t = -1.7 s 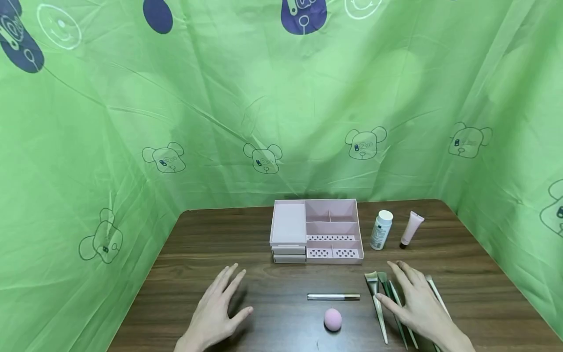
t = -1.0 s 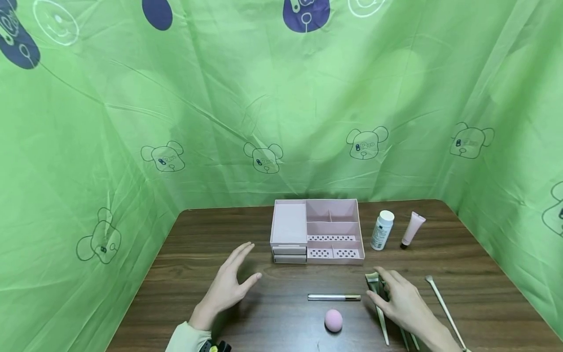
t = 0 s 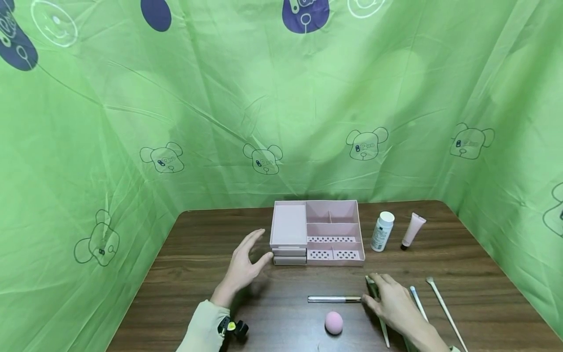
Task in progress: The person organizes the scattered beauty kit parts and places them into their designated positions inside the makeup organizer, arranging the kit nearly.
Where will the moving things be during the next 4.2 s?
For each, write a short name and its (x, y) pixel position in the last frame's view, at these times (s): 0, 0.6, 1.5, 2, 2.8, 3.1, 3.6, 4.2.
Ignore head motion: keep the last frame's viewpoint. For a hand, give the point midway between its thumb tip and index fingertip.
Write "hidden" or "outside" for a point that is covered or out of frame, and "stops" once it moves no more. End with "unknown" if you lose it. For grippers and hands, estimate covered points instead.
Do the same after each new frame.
wide makeup brush with cream handle: (379, 310) (378, 309) (374, 307) (369, 295) (353, 272) (347, 264) (332, 251) (312, 237)
right hand: (366, 288) (369, 293) (367, 294) (361, 280) (346, 259) (339, 250) (324, 237) (305, 222)

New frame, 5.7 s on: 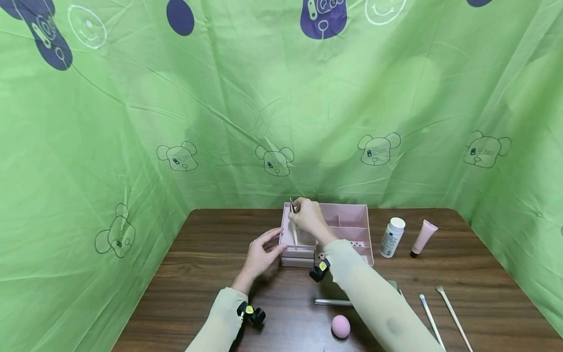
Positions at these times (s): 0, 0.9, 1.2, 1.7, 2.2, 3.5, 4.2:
right hand: (290, 210) (286, 213) (287, 213) (294, 209) (303, 210) (342, 233) (366, 250)

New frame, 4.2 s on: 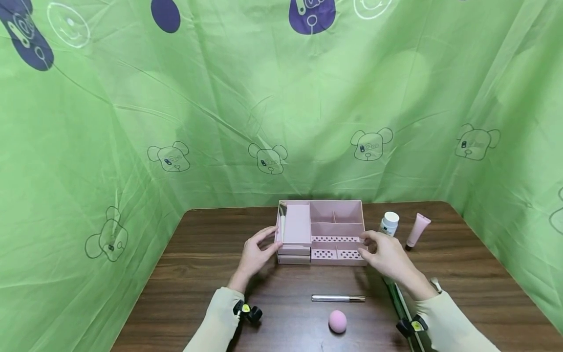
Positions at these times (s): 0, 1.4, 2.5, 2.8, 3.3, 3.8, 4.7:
green makeup brush: (399, 312) (399, 312) (399, 316) (398, 315) (395, 312) (387, 302) (359, 270)
right hand: (361, 245) (386, 276) (386, 287) (386, 290) (385, 288) (378, 278) (348, 243)

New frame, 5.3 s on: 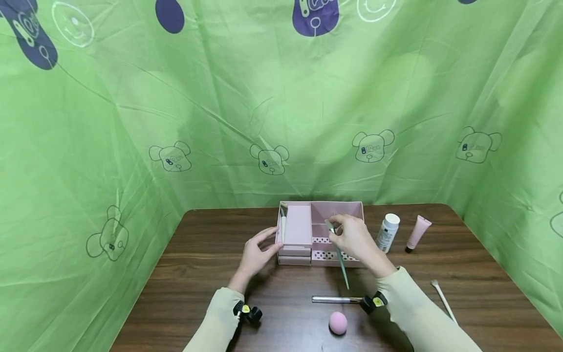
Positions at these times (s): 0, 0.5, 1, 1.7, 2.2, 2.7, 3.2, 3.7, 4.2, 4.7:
green makeup brush: (339, 253) (324, 246) (315, 236) (305, 229) (298, 225) (295, 223) (292, 222) stops
right hand: (329, 229) (315, 222) (307, 212) (298, 206) (293, 203) (292, 202) (289, 201) (288, 205) (288, 207) (292, 204)

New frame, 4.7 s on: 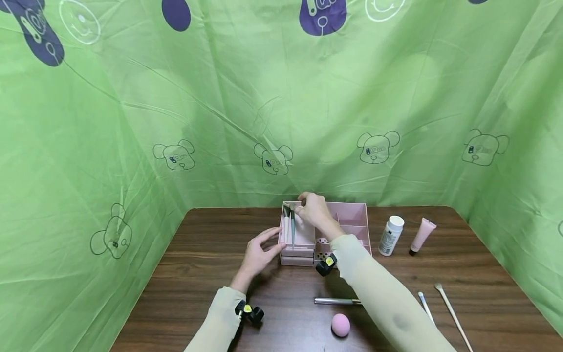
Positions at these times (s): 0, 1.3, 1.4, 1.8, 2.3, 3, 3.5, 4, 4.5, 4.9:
right hand: (296, 204) (329, 209) (333, 211) (351, 222) (384, 242) (419, 263) (435, 275) (442, 283) (442, 294) (444, 296)

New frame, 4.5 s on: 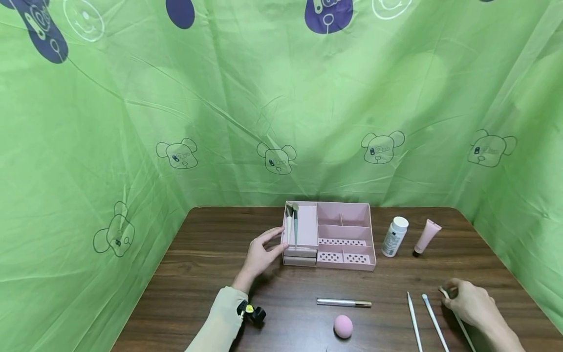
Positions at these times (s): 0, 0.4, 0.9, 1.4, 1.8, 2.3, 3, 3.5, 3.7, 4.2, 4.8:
slim white makeup brush: (459, 320) (459, 320) (459, 318) (437, 303) (414, 289) (391, 271) (363, 250) (351, 239) (347, 235) (336, 226) (324, 221)
right hand: (446, 297) (449, 299) (446, 289) (422, 273) (402, 261) (382, 246) (356, 225) (344, 214) (340, 210) (329, 202) (320, 201)

